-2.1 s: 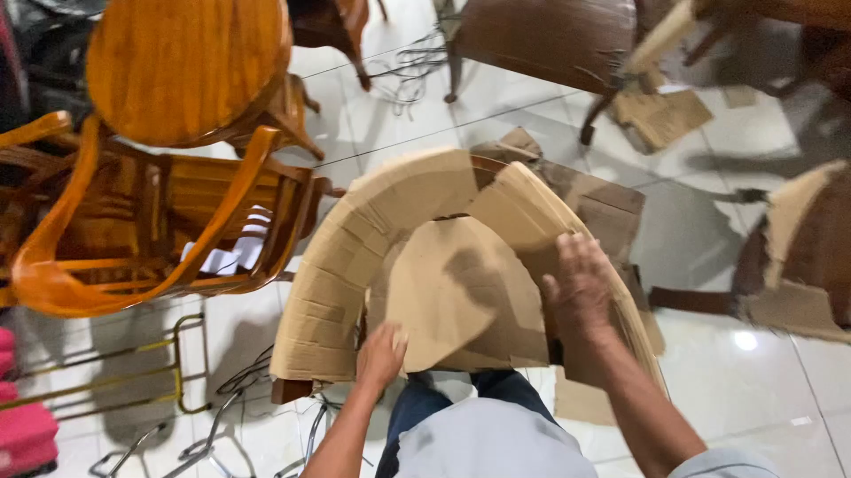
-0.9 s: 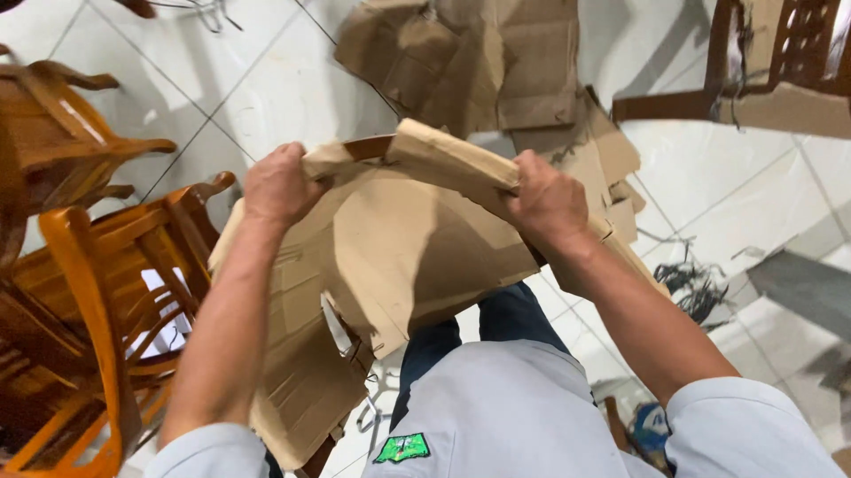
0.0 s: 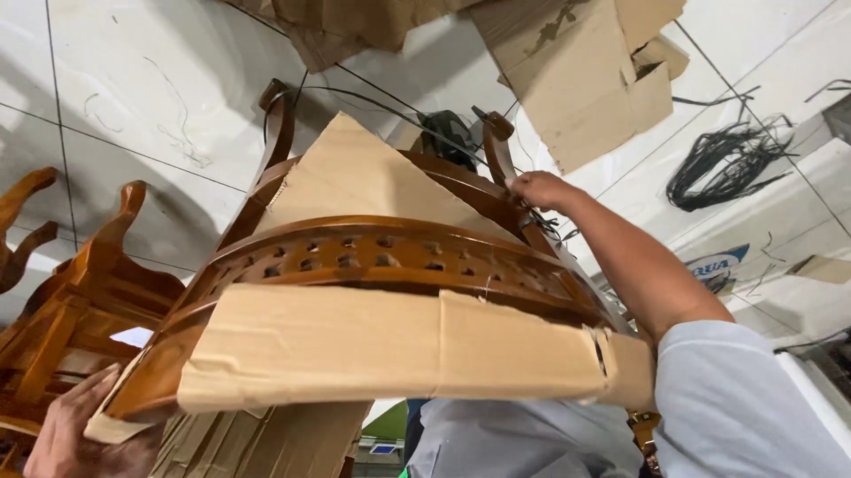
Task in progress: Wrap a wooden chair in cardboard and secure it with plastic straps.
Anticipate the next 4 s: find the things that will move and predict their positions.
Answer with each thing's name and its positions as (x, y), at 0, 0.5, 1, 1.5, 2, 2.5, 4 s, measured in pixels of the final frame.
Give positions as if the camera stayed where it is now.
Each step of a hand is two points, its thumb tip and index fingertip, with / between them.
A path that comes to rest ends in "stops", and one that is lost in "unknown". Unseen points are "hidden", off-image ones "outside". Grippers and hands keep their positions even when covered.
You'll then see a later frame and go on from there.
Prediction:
wooden chair wrapped in cardboard: (379, 279) (367, 286) (362, 300) (349, 315) (374, 323) (374, 323) (170, 437)
long black plastic strap: (532, 212) (508, 175) (411, 131) (333, 169) (343, 193) (355, 183) (278, 283)
left hand: (162, 421)/(107, 379) (172, 420)/(106, 389) (167, 436)/(113, 419) outside/(129, 451) (314, 196)/(332, 157) (314, 174)/(323, 175) (248, 303)/(256, 304)
right hand: (509, 180)/(512, 191) (513, 170)/(503, 175) (402, 119)/(400, 130) (339, 178)/(341, 185) (358, 200)/(357, 201) (372, 223)/(370, 206) outside

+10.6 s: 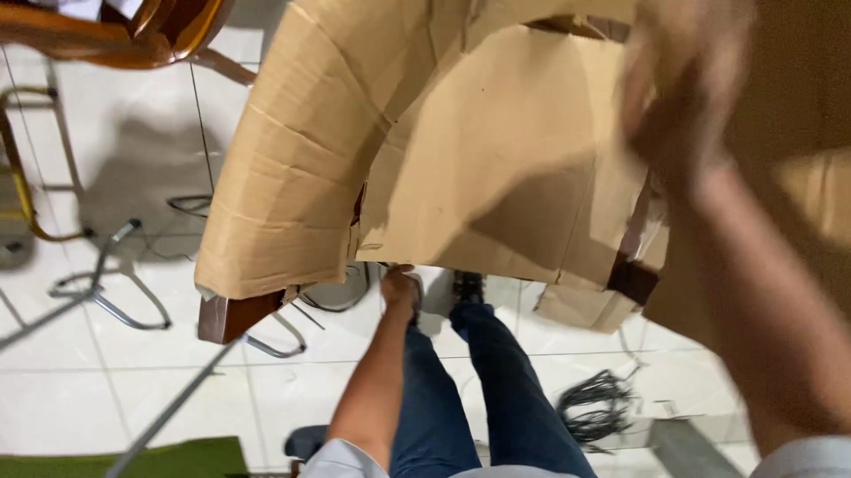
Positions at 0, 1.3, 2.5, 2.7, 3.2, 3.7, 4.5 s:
long black plastic strap: (379, 270) (445, 297) (529, 359) (534, 367) (546, 382) (551, 376) (561, 369)
left hand: (394, 273)/(412, 272) (410, 279)/(423, 281) (515, 351)/(524, 339) (520, 370)/(531, 358) (544, 386)/(523, 377) (536, 371)/(519, 372) (544, 369)/(528, 376)

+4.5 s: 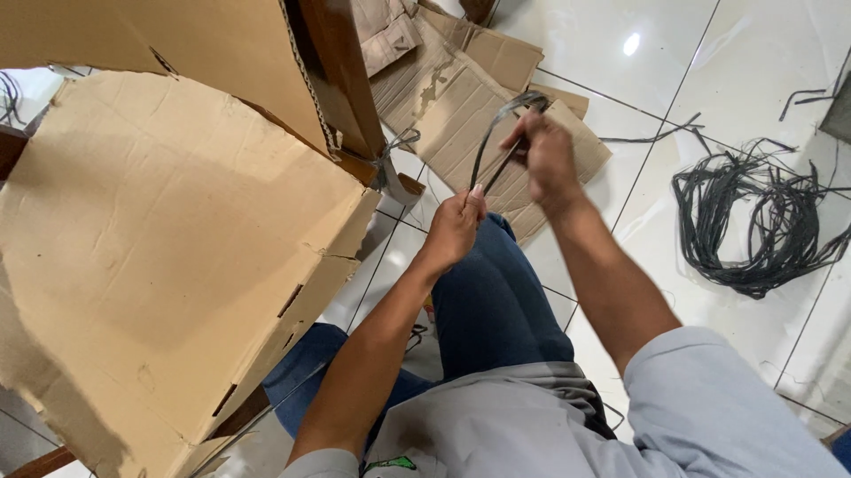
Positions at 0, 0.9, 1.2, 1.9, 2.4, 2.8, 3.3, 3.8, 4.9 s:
long black plastic strap: (495, 153) (494, 135) (479, 147) (398, 216) (424, 173) (395, 158) (349, 114) (318, 124) (158, 278)
left hand: (475, 188)/(485, 221) (482, 192)/(488, 206) (446, 230)/(433, 238) (360, 284)/(350, 264) (293, 99)/(270, 84) (273, 98)/(282, 105) (224, 126)/(231, 143) (129, 183)/(148, 207) (48, 395)/(81, 381)
right hand: (533, 111)/(515, 129) (486, 156)/(478, 178) (481, 136)/(474, 161) (409, 138)/(413, 137) (398, 125)/(408, 126) (394, 106)/(406, 114) (425, 80)/(431, 96) (528, 0)/(522, 27) (188, 221)/(120, 199)

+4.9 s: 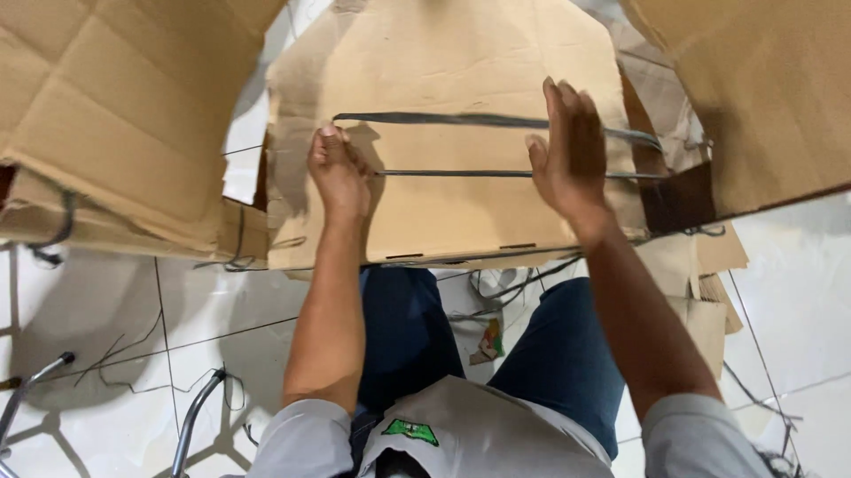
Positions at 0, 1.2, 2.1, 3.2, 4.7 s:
long black plastic strap: (465, 143) (471, 165) (441, 207) (308, 195) (429, 160)
left hand: (322, 123)/(344, 139) (365, 137)/(339, 143) (399, 307)/(384, 286) (264, 207)/(280, 217) (398, 269)/(409, 282)
right hand: (534, 140)/(547, 91) (335, 154)/(350, 159) (366, 202)/(375, 193) (351, 185)/(364, 189) (399, 183)/(390, 159)

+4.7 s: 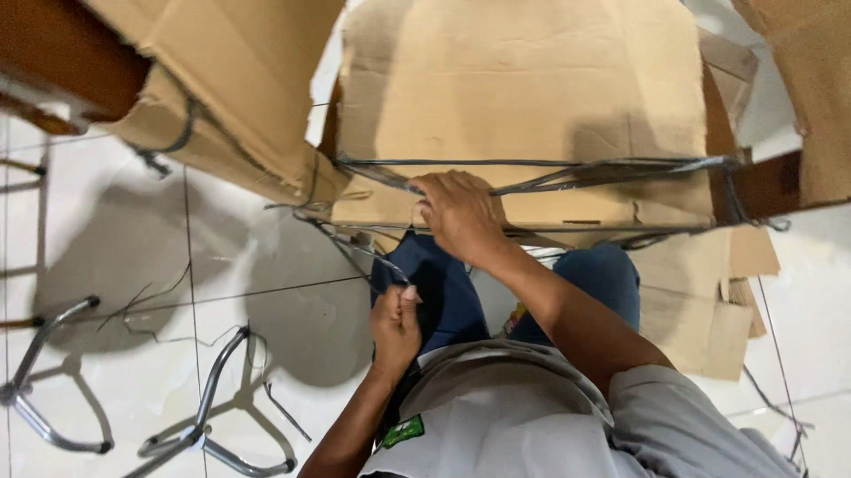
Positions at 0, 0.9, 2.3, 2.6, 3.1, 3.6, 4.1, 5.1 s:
long black plastic strap: (452, 186) (464, 279) (495, 239) (419, 229) (427, 233) (403, 238) (497, 227) (487, 234)
left hand: (409, 290)/(417, 303) (435, 259)/(448, 287) (447, 266)/(445, 290) (449, 268)/(440, 299) (486, 280)/(479, 291) (490, 284)/(478, 298) (492, 290)/(486, 284) (497, 283)/(494, 283)
right hand: (420, 207)/(414, 182) (507, 336)/(495, 330) (570, 99)/(598, 87) (412, 156)/(405, 118) (464, 103)/(458, 83) (444, 287)/(438, 276) (708, 242)/(698, 218) (480, 242)/(480, 216)

